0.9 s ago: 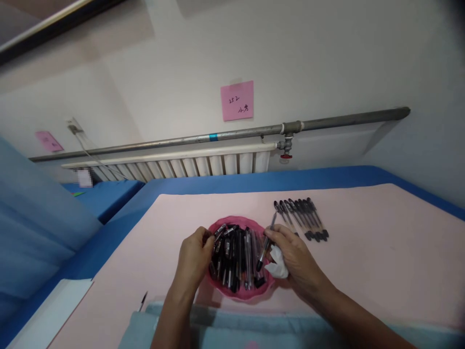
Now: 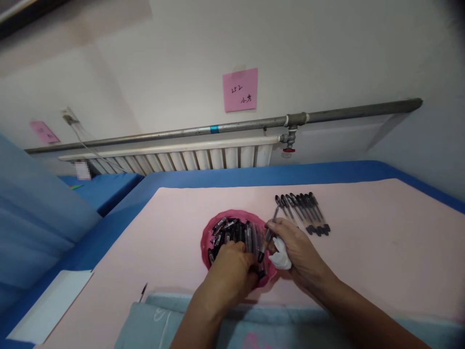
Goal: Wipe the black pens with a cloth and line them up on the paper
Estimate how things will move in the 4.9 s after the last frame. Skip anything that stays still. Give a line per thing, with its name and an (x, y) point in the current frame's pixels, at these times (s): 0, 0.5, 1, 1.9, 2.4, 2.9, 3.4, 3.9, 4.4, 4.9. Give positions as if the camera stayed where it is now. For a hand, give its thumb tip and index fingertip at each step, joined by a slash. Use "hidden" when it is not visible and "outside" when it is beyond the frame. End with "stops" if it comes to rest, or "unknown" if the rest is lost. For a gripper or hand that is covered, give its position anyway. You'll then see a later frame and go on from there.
white cloth: (280, 256) (281, 256) (274, 302) (273, 298) (275, 289) (275, 268) (274, 269) (274, 270) (269, 293) (268, 295)
black pen: (269, 235) (270, 233) (246, 246) (247, 251) (254, 252) (266, 232) (264, 232) (263, 232) (251, 252) (250, 253)
left hand: (256, 273)/(257, 276) (257, 271)/(259, 271) (225, 222)/(222, 220) (241, 227)/(236, 225) (252, 235)/(244, 235) (210, 224)/(211, 225) (204, 247)/(211, 238) (210, 247)/(214, 241) (225, 229)/(227, 226) (226, 235)/(229, 231)
right hand: (268, 219)/(273, 228) (268, 219)/(274, 229) (245, 254)/(247, 262) (243, 256)/(249, 259) (247, 250)/(252, 254) (260, 227)/(266, 238) (258, 228)/(264, 239) (258, 229)/(264, 240) (245, 255)/(237, 255) (243, 258)/(238, 261)

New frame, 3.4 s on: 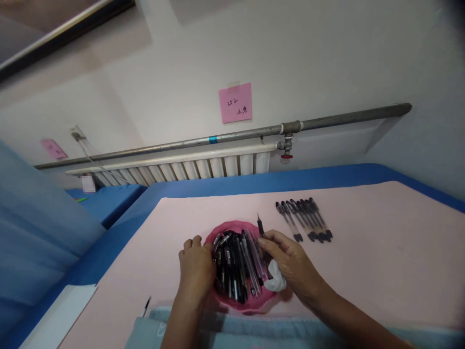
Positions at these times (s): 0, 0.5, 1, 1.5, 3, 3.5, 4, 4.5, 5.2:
white cloth: (275, 278) (275, 279) (271, 303) (270, 306) (272, 303) (271, 301) (271, 301) (270, 302) (279, 302)
black pen: (264, 240) (262, 241) (251, 261) (250, 263) (253, 260) stops
left hand: (206, 257)/(213, 248) (212, 257)/(216, 251) (225, 239)/(227, 236) (227, 245)/(229, 241) (237, 242)/(236, 234) (241, 235)/(240, 238) (240, 233)/(240, 233) (242, 236)/(239, 243) (243, 240)/(242, 240)
right hand: (257, 237)/(264, 248) (257, 238)/(264, 249) (245, 264)/(238, 265) (244, 268)/(239, 271) (248, 257)/(251, 270) (249, 256)/(251, 267) (248, 257)/(250, 267) (247, 258)/(249, 268) (249, 256)/(254, 269)

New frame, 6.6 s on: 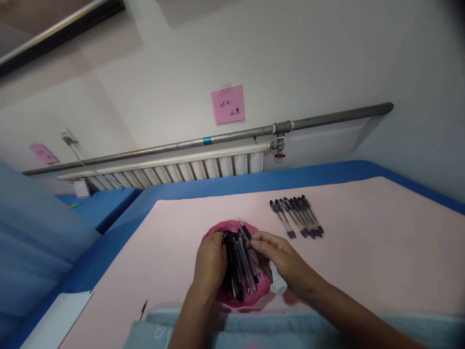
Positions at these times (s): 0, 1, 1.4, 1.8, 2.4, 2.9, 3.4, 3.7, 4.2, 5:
white cloth: (278, 281) (265, 297) (263, 293) (268, 288) (329, 231) (285, 264) (271, 280) (270, 281) (265, 295) (264, 300)
black pen: (252, 245) (244, 256) (245, 254) (254, 257) (324, 214) (314, 215) stops
black pen: hidden hidden hidden hidden hidden hidden hidden hidden (244, 257) (234, 257)
black pen cap: hidden (218, 225) (221, 229) (236, 232) (316, 202) (306, 201) stops
left hand: (222, 245)/(229, 238) (223, 228)/(222, 225) (232, 230)/(231, 228) (246, 239)/(245, 241) (237, 240)/(238, 238) (207, 230)/(208, 230) (215, 249)/(222, 247) (233, 256)/(231, 256) (227, 254)/(229, 258) (204, 225)/(199, 226)
right hand: (249, 240)/(251, 250) (240, 259)/(243, 267) (240, 255)/(243, 261) (246, 250)/(251, 249) (327, 211)/(325, 212) (268, 229)/(263, 229) (253, 245)/(249, 246) (253, 245)/(247, 247) (248, 255)/(242, 261) (248, 265)/(233, 262)

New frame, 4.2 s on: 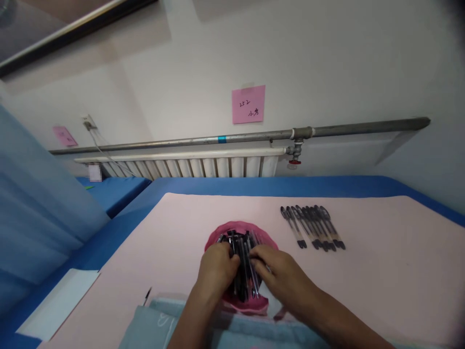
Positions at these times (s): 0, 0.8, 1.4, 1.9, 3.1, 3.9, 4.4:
black pen: (252, 260) (243, 258) (243, 260) (243, 259) (245, 261) (253, 248) (260, 246)
left hand: (234, 255)/(235, 259) (215, 222)/(210, 223) (219, 222)/(214, 224) (220, 222)/(216, 225) (218, 222)/(215, 223) (218, 224)/(218, 225) (211, 240)/(217, 241)
right hand: (257, 259)/(250, 264) (257, 268)/(242, 263) (257, 270)/(241, 265) (255, 270)/(240, 264) (257, 270)/(242, 265) (256, 255)/(250, 252) (257, 251)/(260, 254)

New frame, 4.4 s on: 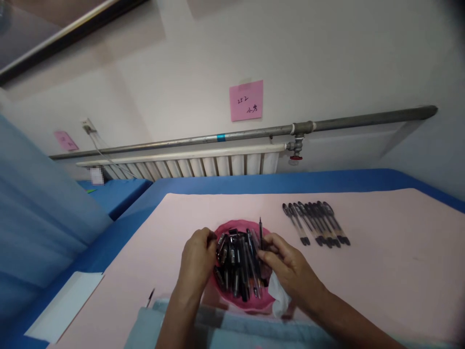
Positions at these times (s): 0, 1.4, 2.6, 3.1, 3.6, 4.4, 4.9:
left hand: (212, 240)/(218, 240) (235, 284)/(241, 274) (237, 283)/(250, 280) (248, 280)/(251, 280) (255, 284)/(252, 280) (247, 279)/(249, 279) (243, 286)/(246, 278)

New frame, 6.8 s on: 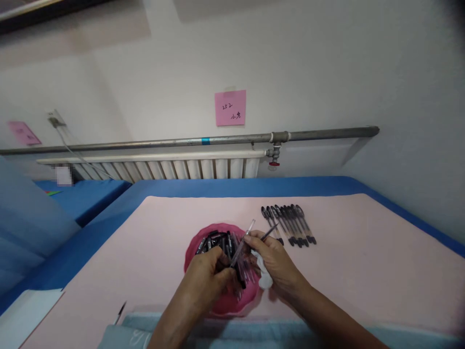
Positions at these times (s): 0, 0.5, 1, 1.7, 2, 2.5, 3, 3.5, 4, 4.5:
white cloth: (264, 274) (264, 274) (278, 262) (273, 271) (267, 267) (267, 266) (266, 266) (268, 264) stops
left hand: (231, 270)/(229, 270) (222, 261)/(220, 265) (235, 257)/(235, 256) (239, 259)/(236, 259) (239, 258)/(235, 254) (241, 246)/(233, 262) (241, 248)/(233, 258) (235, 243)/(232, 265) (238, 256)/(236, 271) (217, 285)/(222, 296)
right hand: (244, 234)/(249, 240) (243, 236)/(249, 240) (252, 226)/(253, 230) (248, 231)/(251, 233) (248, 229)/(252, 236) (251, 228)/(255, 235) (251, 228)/(255, 237) (251, 227)/(255, 236) (251, 225)/(258, 237) (251, 225)/(258, 236)

